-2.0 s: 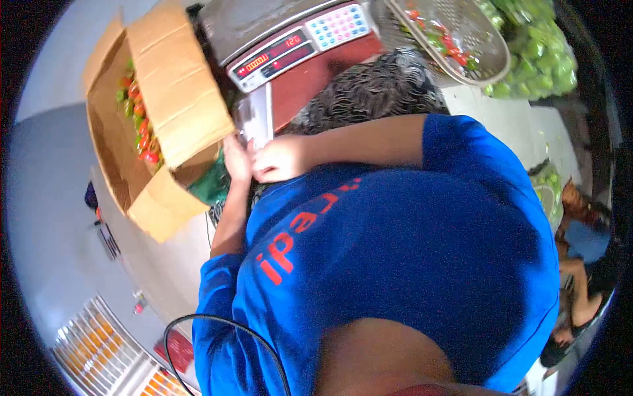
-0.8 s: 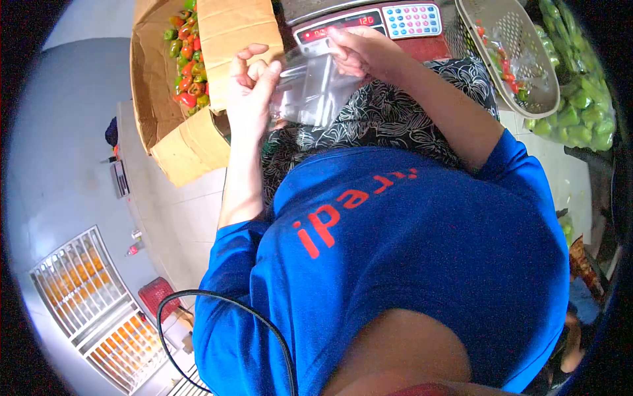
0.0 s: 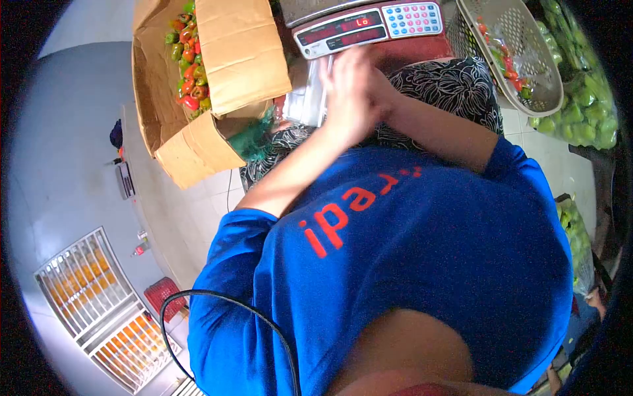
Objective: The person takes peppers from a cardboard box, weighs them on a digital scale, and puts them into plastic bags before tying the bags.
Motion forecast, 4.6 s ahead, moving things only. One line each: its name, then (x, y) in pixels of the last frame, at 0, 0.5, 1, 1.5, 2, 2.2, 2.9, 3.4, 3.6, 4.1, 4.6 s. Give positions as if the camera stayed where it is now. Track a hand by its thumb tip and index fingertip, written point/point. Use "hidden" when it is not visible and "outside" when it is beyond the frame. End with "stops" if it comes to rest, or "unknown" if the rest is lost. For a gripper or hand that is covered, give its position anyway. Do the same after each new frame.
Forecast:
small clear plastic bag: (324, 84) (331, 93) (350, 102) (345, 80) (316, 62) (317, 77) (320, 83) (322, 86) (322, 84) (324, 89) (318, 85)
left hand: (376, 86)/(371, 49) (401, 82)/(404, 42) (383, 52)/(371, 12) (288, 30)/(312, 24) (273, 35)/(256, 14) (300, 57)/(291, 30) (302, 62)/(293, 39) (299, 65)/(291, 43) (299, 63)/(288, 40) (292, 57)/(280, 38) (282, 54)/(264, 38)
right hand: (331, 87)/(322, 74) (343, 71)/(328, 70) (338, 67)/(330, 56) (346, 47)/(337, 34) (354, 52)/(344, 58) (342, 71)/(335, 70) (340, 53)/(341, 54) (336, 45)/(348, 59) (336, 52)/(353, 66) (325, 65)/(326, 79) (327, 72)/(334, 80)

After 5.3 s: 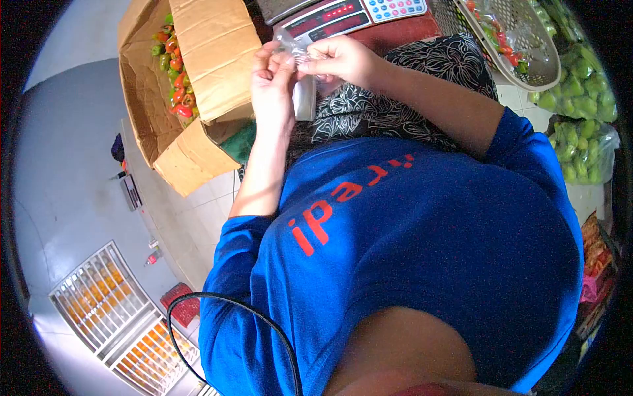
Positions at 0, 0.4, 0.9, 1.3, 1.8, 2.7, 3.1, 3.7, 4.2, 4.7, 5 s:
small clear plastic bag: (302, 64) (308, 82) (341, 100) (344, 101) (343, 108) (345, 90) (343, 83) (321, 90) (324, 66) (325, 64) (313, 73)
left hand: (289, 58)/(279, 43) (283, 60)/(286, 54) (346, 85)/(349, 79) (356, 92)/(359, 85) (356, 100)/(359, 94) (358, 102)/(361, 98) (355, 88)/(360, 82) (312, 70)/(309, 64) (310, 73)/(315, 71) (317, 69)/(316, 65) (296, 65)/(305, 57)
right hand: (303, 71)/(324, 75) (330, 64)/(341, 55) (368, 37)/(380, 18) outside outside (415, 11)/(420, 15) (401, 29)/(420, 35) (318, 85)/(322, 80) (321, 39)/(315, 47) (325, 41)/(334, 44) (319, 69)/(318, 66)

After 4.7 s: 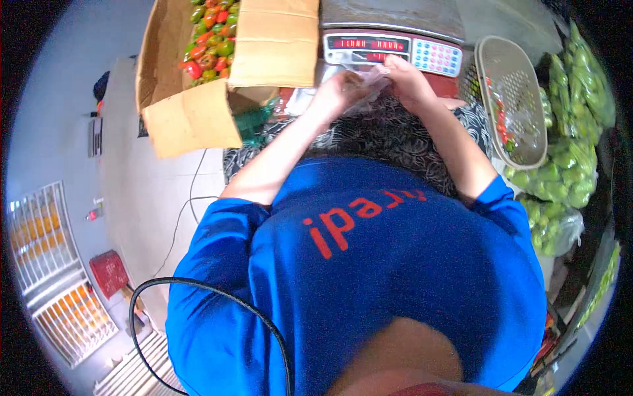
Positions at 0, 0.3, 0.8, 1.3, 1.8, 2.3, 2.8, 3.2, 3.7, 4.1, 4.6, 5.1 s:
small clear plastic bag: (369, 85) (354, 88) (383, 101) (381, 97) stops
left hand: (362, 87)/(359, 82) (344, 74)/(352, 71) (376, 101)/(380, 103) (367, 95)/(378, 99) (367, 97)/(376, 99) stops
right hand: (379, 67)/(385, 73) (364, 88)/(360, 84) (399, 79)/(427, 64) (398, 84)/(438, 65) stops

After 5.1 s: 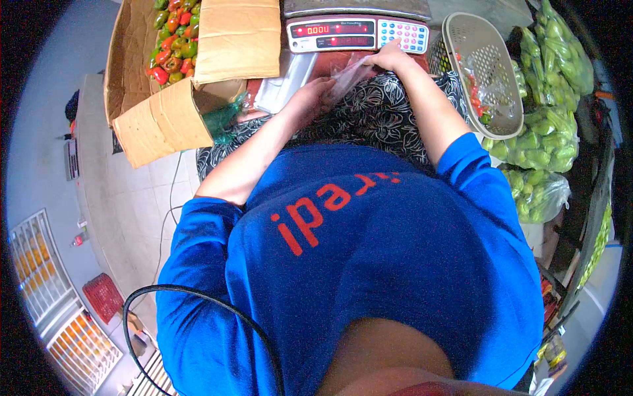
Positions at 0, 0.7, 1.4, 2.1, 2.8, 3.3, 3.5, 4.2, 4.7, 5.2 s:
small clear plastic bag: (347, 79) (352, 77) (349, 76) (335, 75) (331, 63) (333, 74) (329, 78) (330, 74) (310, 82) (303, 82)
left hand: (332, 81)/(340, 82) (332, 78)/(342, 79) (332, 79)/(343, 80) (322, 87)/(320, 77) (308, 57)/(320, 47) (325, 78)/(324, 71) (326, 74)/(326, 68) (332, 83)/(334, 79) (305, 75)/(299, 67) (145, 21)/(155, 14)
right hand: (362, 63)/(401, 42) (368, 62)/(389, 58) (368, 60)/(405, 48) (346, 59)/(339, 63) (342, 61)/(332, 51) (341, 53)/(333, 54) (324, 64)/(319, 65) (335, 53)/(329, 57) (318, 83)/(311, 76) (327, 68)/(314, 53)

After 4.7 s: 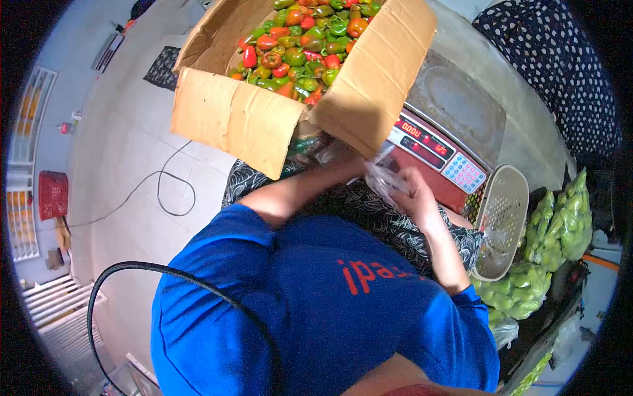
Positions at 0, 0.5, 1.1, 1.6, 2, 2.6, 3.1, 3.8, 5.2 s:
handful of orange and green peppers: hidden hidden (247, 53) (336, 53) (393, 180) (393, 174) (393, 170) (386, 166) (382, 171)
left hand: (381, 165)/(379, 153) (324, 18)/(330, 18) (258, 44)/(252, 38) (332, 39)/(356, 33) (401, 168)/(409, 172) (394, 184)/(391, 175) outside (289, 5)/outside outside
right hand: (398, 191)/(395, 180) (408, 180)/(408, 160) (400, 188)/(395, 173) (406, 186)/(404, 159) (400, 188)/(404, 157) (407, 185)/(403, 155) (401, 182)/(400, 156) (391, 185)/(385, 163) (394, 192)/(385, 168)

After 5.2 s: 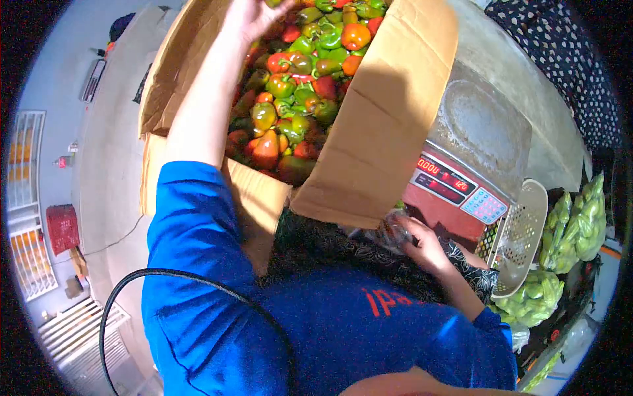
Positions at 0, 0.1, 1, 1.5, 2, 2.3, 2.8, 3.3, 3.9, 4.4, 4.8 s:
handful of green peppers: (276, 4) (318, 25) (288, 33) (307, 46) (309, 48) (310, 59) (269, 29) (256, 27) (292, 53) (295, 53) outside
left hand: outside (313, 5)/(323, 11) outside/(303, 6) (307, 58)/(308, 43) (304, 69)/(304, 55) (314, 72)/(308, 54) outside/(278, 1) outside (308, 42)/(304, 31) (313, 43)/(309, 36) outside
right hand: (407, 245)/(398, 219) (405, 246)/(397, 219) (406, 240)/(399, 216) (404, 240)/(397, 219) (402, 239)/(396, 220) (401, 239)/(393, 221) (400, 239)/(396, 220) (399, 239)/(395, 221) (395, 258)/(382, 243) (395, 256)/(381, 243) (396, 256)/(387, 242)

